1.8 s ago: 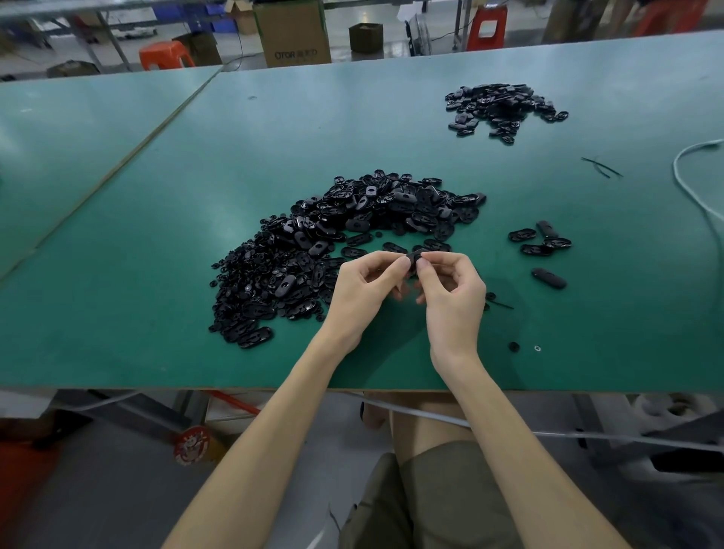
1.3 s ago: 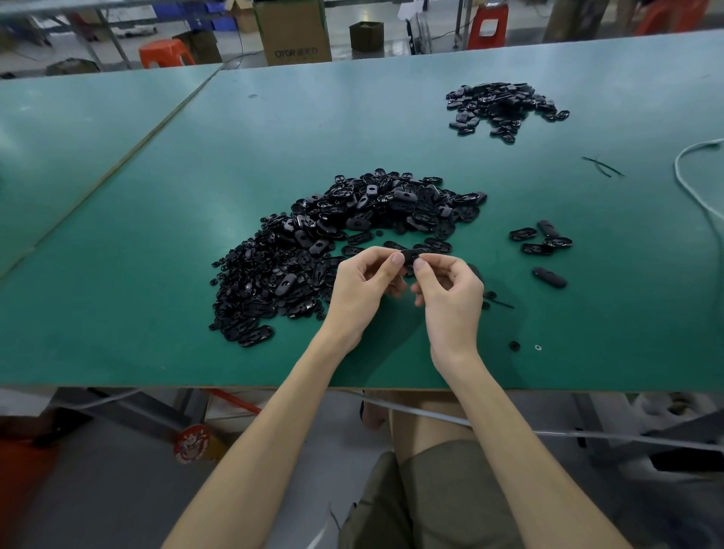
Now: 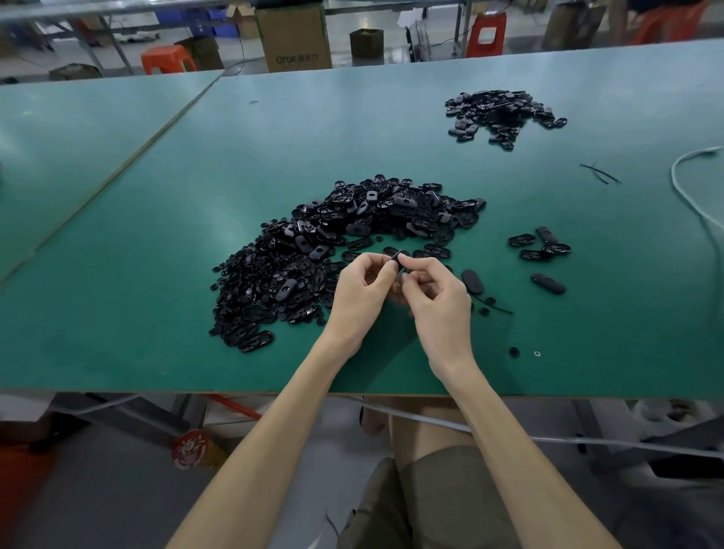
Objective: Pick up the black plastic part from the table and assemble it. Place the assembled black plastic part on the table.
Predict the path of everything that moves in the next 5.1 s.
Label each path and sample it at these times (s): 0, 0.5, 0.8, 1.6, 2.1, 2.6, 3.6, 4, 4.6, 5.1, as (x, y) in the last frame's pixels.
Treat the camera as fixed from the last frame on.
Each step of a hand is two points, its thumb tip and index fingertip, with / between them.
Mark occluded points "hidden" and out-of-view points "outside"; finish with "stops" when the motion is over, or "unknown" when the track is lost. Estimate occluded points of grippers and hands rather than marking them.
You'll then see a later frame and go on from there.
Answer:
black oval plastic part: (399, 263) (397, 262) (408, 266) (398, 273) (401, 272) (409, 270) (524, 266) stops
black oval plastic part: (390, 250) (390, 250) (390, 250) (390, 250) (390, 250) (390, 250) (390, 250) (399, 258) (413, 269) (410, 273)
left hand: (390, 265)/(396, 270) (390, 264)/(394, 269) (400, 271)/(403, 276) (396, 281)/(401, 276) (396, 280)/(402, 277) (403, 278)/(405, 274) (517, 260)/(532, 234) (421, 236)/(446, 225) (401, 272)/(406, 271) (335, 273)/(340, 266)
right hand: (406, 278)/(398, 259) (407, 274)/(397, 256) (420, 266)/(413, 257) (409, 275)/(408, 267) (412, 274)/(410, 267) (422, 270)/(417, 265) (417, 287)/(413, 282) (413, 286)/(402, 281) (420, 271)/(419, 258) (421, 269)/(419, 267)

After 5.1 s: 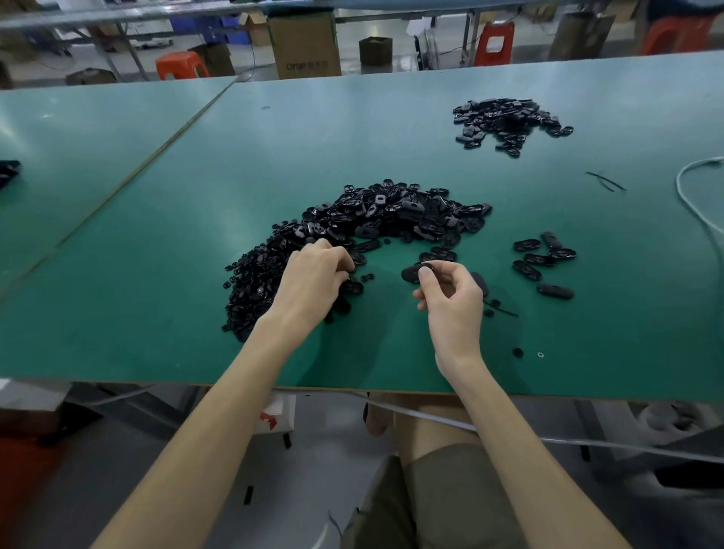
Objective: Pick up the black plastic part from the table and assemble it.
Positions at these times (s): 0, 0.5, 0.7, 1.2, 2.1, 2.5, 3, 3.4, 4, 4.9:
left hand: (344, 272)/(349, 266) (365, 267)/(362, 266) (363, 264)/(357, 262) (393, 253)/(392, 256) (407, 266)/(401, 261) (408, 267)/(409, 260) (409, 269)/(410, 265) (411, 269)/(412, 267) (408, 267)/(409, 266) (413, 268)/(424, 260)

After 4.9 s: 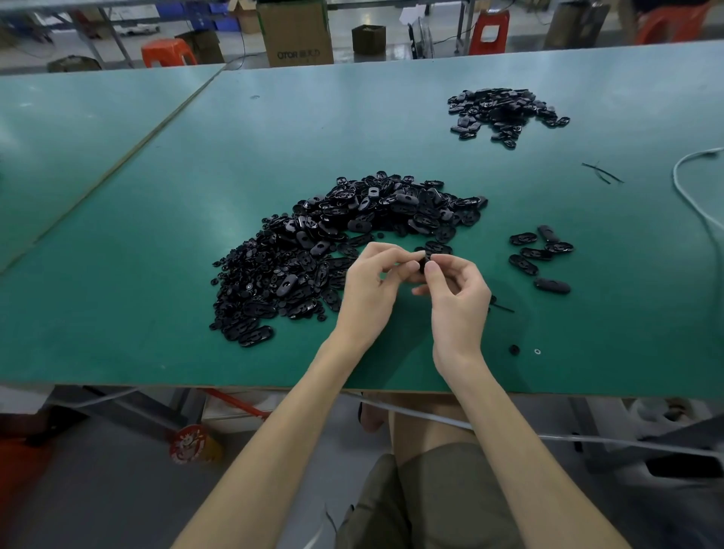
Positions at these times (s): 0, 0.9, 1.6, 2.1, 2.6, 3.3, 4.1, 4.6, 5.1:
black oval plastic part: (424, 263) (410, 257) (405, 257) (402, 255) (405, 256) (407, 259) (410, 268) (413, 267) (430, 231)
left hand: (409, 264)/(419, 256) (405, 257)/(406, 256) (398, 257)/(404, 261) (395, 258)/(401, 252) (398, 259)/(403, 247) (398, 261)/(405, 245) (403, 275)/(411, 261) (407, 274)/(411, 259) (422, 241)/(429, 224)
right hand: (433, 266)/(433, 262) (419, 265)/(423, 256) (412, 264)/(419, 259) (403, 268)/(416, 262) (403, 267)/(415, 262) (420, 260)/(419, 261) (423, 263)/(418, 268) (424, 261)/(421, 266) (433, 265)/(420, 261)

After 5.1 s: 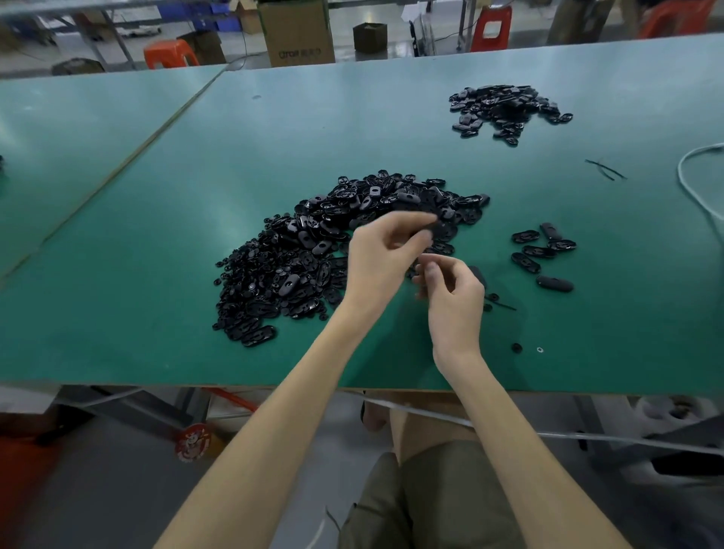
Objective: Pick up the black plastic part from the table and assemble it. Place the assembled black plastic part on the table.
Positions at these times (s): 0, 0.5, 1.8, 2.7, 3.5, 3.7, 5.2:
black oval plastic part: (431, 230) (536, 264) (529, 266) stops
small black plastic button: hidden hidden hidden hidden (333, 233) (370, 239) hidden
left hand: (423, 240)/(430, 223) (511, 252)/(529, 242) (407, 257)/(408, 258) (285, 254)/(297, 238) (329, 235)/(333, 230) (366, 245)/(371, 239) (401, 264)/(395, 262)
right hand: (435, 264)/(421, 260) (424, 277)/(418, 269) (446, 264)/(428, 264) (413, 265)/(404, 269) (414, 265)/(404, 269) (417, 264)/(407, 268) (412, 268)/(411, 265)

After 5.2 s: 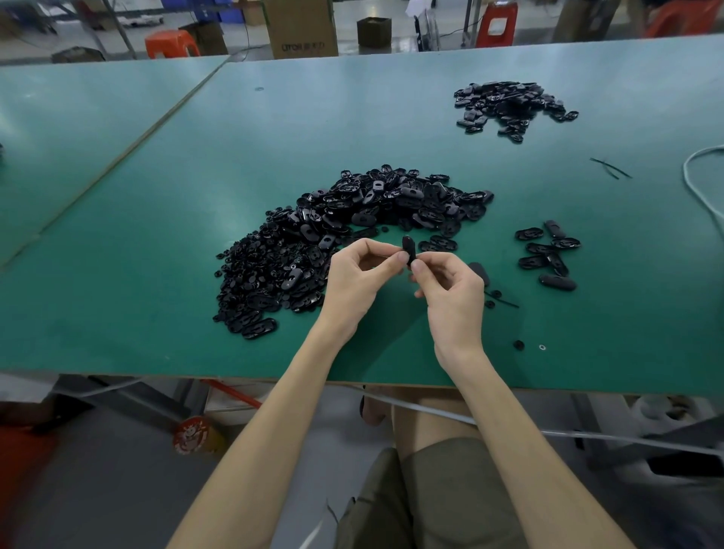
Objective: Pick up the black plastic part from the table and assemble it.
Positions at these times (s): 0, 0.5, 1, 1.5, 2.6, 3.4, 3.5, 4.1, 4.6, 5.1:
left hand: (404, 258)/(397, 257) (405, 256)/(401, 259) (405, 256)/(401, 261) (403, 255)/(401, 263) (405, 257)/(400, 264) (408, 260)/(410, 265) (412, 267)/(413, 269) (395, 248)/(400, 254) (396, 252)/(403, 241) (404, 266)/(412, 250)
right hand: (415, 263)/(414, 259) (415, 264)/(415, 258) (415, 263)/(413, 258) (413, 266)/(413, 260) (413, 264)/(413, 260) (428, 249)/(421, 246) (429, 251)/(417, 252) (398, 268)/(405, 264) (401, 267)/(398, 266) (419, 258)/(418, 258)

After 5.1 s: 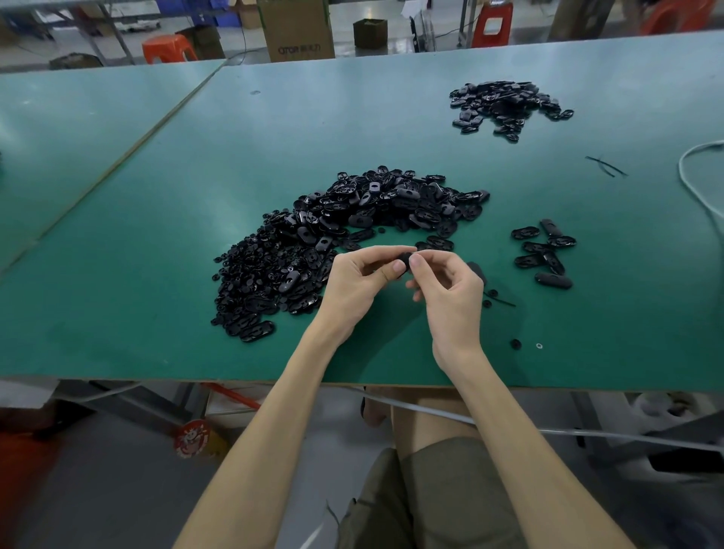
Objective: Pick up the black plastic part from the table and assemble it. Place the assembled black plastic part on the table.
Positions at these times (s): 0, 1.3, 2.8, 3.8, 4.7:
black oval plastic part: (405, 260) (409, 261) (525, 277) stops
black oval plastic part: hidden hidden (365, 282) (389, 281) (402, 262)
left hand: (401, 266)/(408, 251) (400, 267)/(408, 250) (490, 239)/(518, 228) (385, 284)/(383, 278) (370, 250)/(370, 248)
right hand: (416, 258)/(414, 258) (422, 258)/(416, 263) (425, 283)/(421, 271) (397, 282)/(389, 267) (408, 265)/(406, 260)

